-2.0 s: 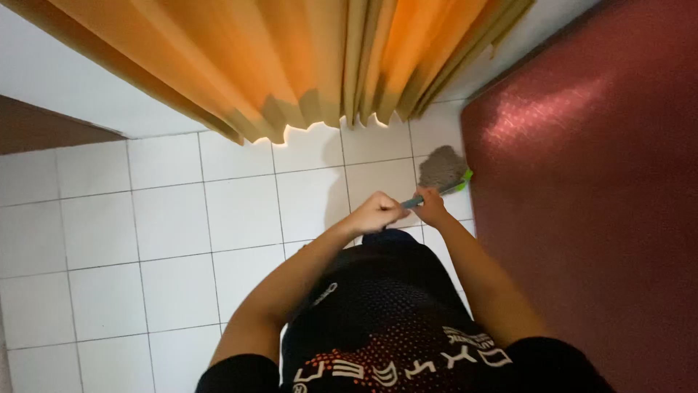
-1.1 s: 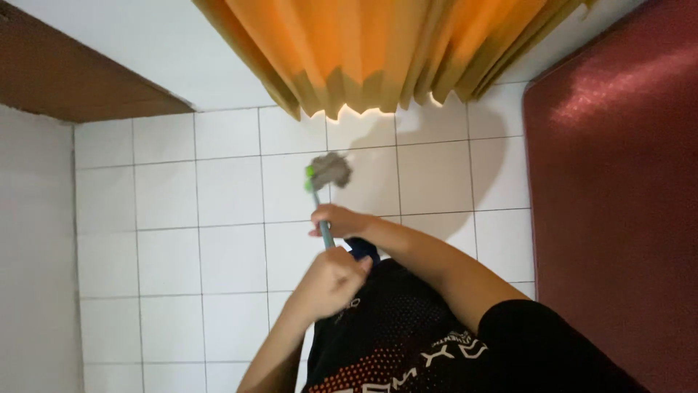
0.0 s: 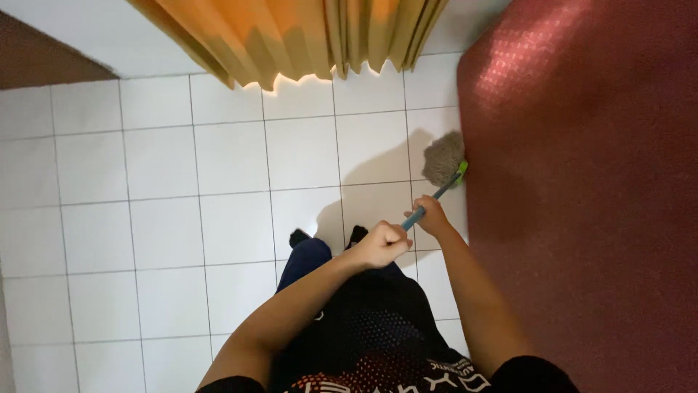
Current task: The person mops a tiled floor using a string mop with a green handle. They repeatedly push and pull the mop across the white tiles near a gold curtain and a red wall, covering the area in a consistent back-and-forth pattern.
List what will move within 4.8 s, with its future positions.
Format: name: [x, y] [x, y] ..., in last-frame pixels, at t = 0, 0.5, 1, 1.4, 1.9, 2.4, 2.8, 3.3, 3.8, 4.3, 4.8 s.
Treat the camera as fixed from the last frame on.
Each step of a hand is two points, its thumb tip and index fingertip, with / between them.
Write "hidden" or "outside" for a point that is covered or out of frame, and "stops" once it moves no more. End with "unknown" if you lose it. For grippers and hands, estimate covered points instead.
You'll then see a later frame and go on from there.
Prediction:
string mop with blue-green handle: [437, 195] [338, 200] [271, 229] [354, 204] [442, 200] [332, 224] [282, 255] [374, 233] [434, 233] [344, 240] [272, 257]
left hand: [413, 242]/[387, 253] [315, 257]/[299, 292] [339, 334]/[299, 325] [374, 295]/[334, 292] [429, 234]/[402, 243] [340, 308]/[296, 324] [357, 352]/[316, 353] [402, 312]/[363, 316] [422, 264]/[393, 273] [324, 301]/[299, 330] [344, 323]/[315, 345]
right hand: [401, 213]/[415, 213] [312, 234]/[327, 228] [270, 263]/[287, 254] [339, 232]/[346, 233] [408, 216]/[410, 202] [304, 258]/[314, 250] [281, 290]/[297, 280] [358, 261]/[375, 260] [404, 250]/[409, 244] [313, 267]/[333, 268] [278, 290]/[289, 284]

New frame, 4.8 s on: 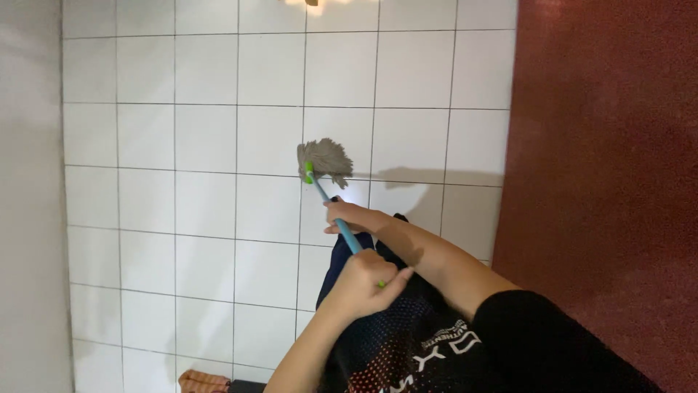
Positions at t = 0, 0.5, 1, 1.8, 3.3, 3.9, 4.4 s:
string mop with blue-green handle: [326, 200] [432, 186] [476, 191] [317, 174] [443, 151] [342, 173] [453, 139]
left hand: [409, 271]/[377, 289] [474, 277]/[424, 283] [447, 232]/[413, 232] [382, 237]/[348, 259] [435, 196]/[401, 223] [422, 243]/[388, 261] [506, 223]/[458, 234]
right hand: [324, 234]/[336, 229] [408, 210]/[427, 217] [432, 195]/[440, 198] [309, 207]/[321, 199] [397, 167]/[405, 171] [336, 210]/[346, 203] [421, 170]/[433, 175]

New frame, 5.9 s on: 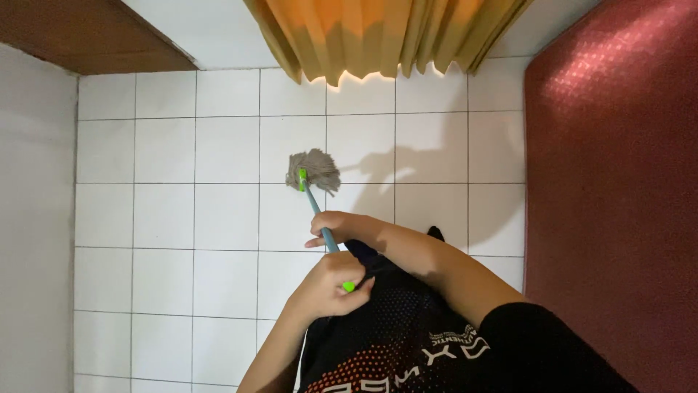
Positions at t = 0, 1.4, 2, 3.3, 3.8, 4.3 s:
string mop with blue-green handle: [316, 210] [449, 180] [313, 180] [482, 169] [375, 158] [341, 162]
left hand: [374, 280]/[342, 290] [400, 197]/[393, 224] [329, 247]/[326, 269] [453, 191]/[431, 207] [340, 195]/[321, 227] [394, 223]/[372, 243]
right hand: [305, 248]/[327, 237] [418, 198]/[413, 194] [303, 216]/[314, 209] [431, 184]/[436, 178] [342, 193]/[343, 188] [327, 203]/[346, 191]

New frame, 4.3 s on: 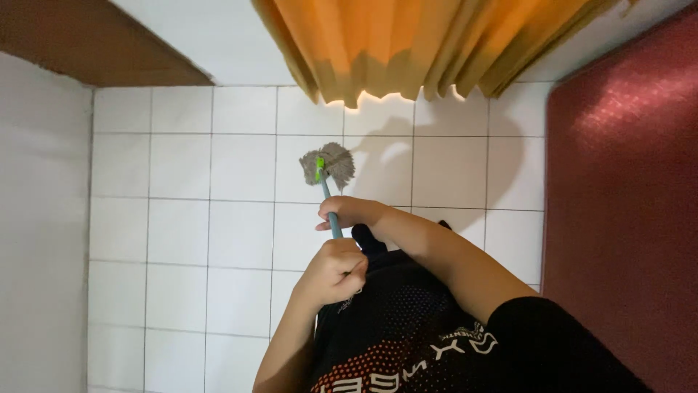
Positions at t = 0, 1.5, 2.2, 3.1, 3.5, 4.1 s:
string mop with blue-green handle: [327, 194] [451, 162] [333, 182] [495, 169] [528, 178] [397, 163]
left hand: [371, 262]/[349, 281] [441, 190]/[420, 207] [397, 228]/[381, 253] [545, 253]/[507, 253] [540, 221]/[513, 234] [414, 209]/[396, 240]
right hand: [315, 231]/[335, 220] [419, 179]/[419, 173] [327, 214]/[336, 207] [464, 189]/[471, 194] [487, 186]/[495, 190] [367, 191]/[374, 185]

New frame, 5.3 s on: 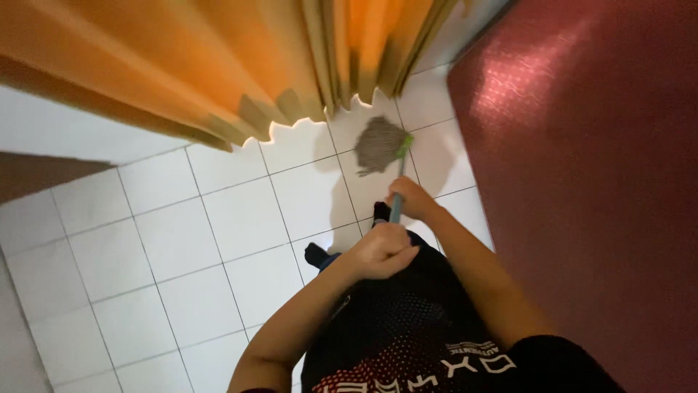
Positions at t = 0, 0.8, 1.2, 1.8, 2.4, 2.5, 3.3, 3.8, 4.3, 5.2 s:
string mop with blue-green handle: [401, 174] [348, 182] [266, 225] [344, 202] [443, 190] [434, 191] [275, 268] [308, 259] [416, 229] [385, 242]
left hand: [418, 248]/[392, 260] [358, 241]/[332, 272] [325, 278]/[301, 312] [414, 282]/[383, 294] [446, 243]/[416, 257] [434, 241]/[405, 260] [331, 324]/[312, 365] [369, 328]/[338, 359] [465, 314]/[424, 325] [397, 309]/[368, 339]
right hand: [384, 200]/[392, 201] [327, 210]/[333, 204] [272, 253]/[281, 246] [348, 231]/[356, 227] [418, 210]/[427, 212] [408, 208]/[419, 210] [276, 298]/[283, 291] [308, 286]/[318, 281] [400, 253]/[407, 253] [365, 265]/[377, 260]

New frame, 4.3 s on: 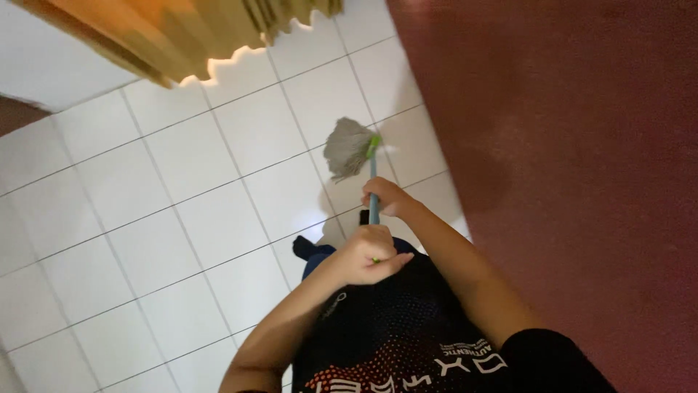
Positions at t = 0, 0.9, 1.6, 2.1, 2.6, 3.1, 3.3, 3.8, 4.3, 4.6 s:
string mop with blue-green handle: [373, 175] [342, 189] [254, 243] [328, 209] [425, 159] [406, 167] [367, 190] [259, 255] [302, 230] [371, 187]
left hand: [413, 255]/[374, 268] [347, 255]/[319, 286] [327, 319]/[290, 335] [396, 299]/[365, 305] [454, 220]/[439, 211] [410, 225]/[382, 234] [366, 261]/[343, 277] [285, 315]/[276, 349] [337, 296]/[318, 320] [396, 243]/[369, 262]
right hand: [362, 201]/[369, 201] [327, 215]/[339, 210] [272, 269]/[286, 257] [332, 236]/[344, 231] [406, 185]/[411, 171] [380, 190]/[390, 187] [347, 223]/[354, 214] [259, 292]/[271, 282] [307, 264]/[321, 254] [359, 217]/[369, 217]

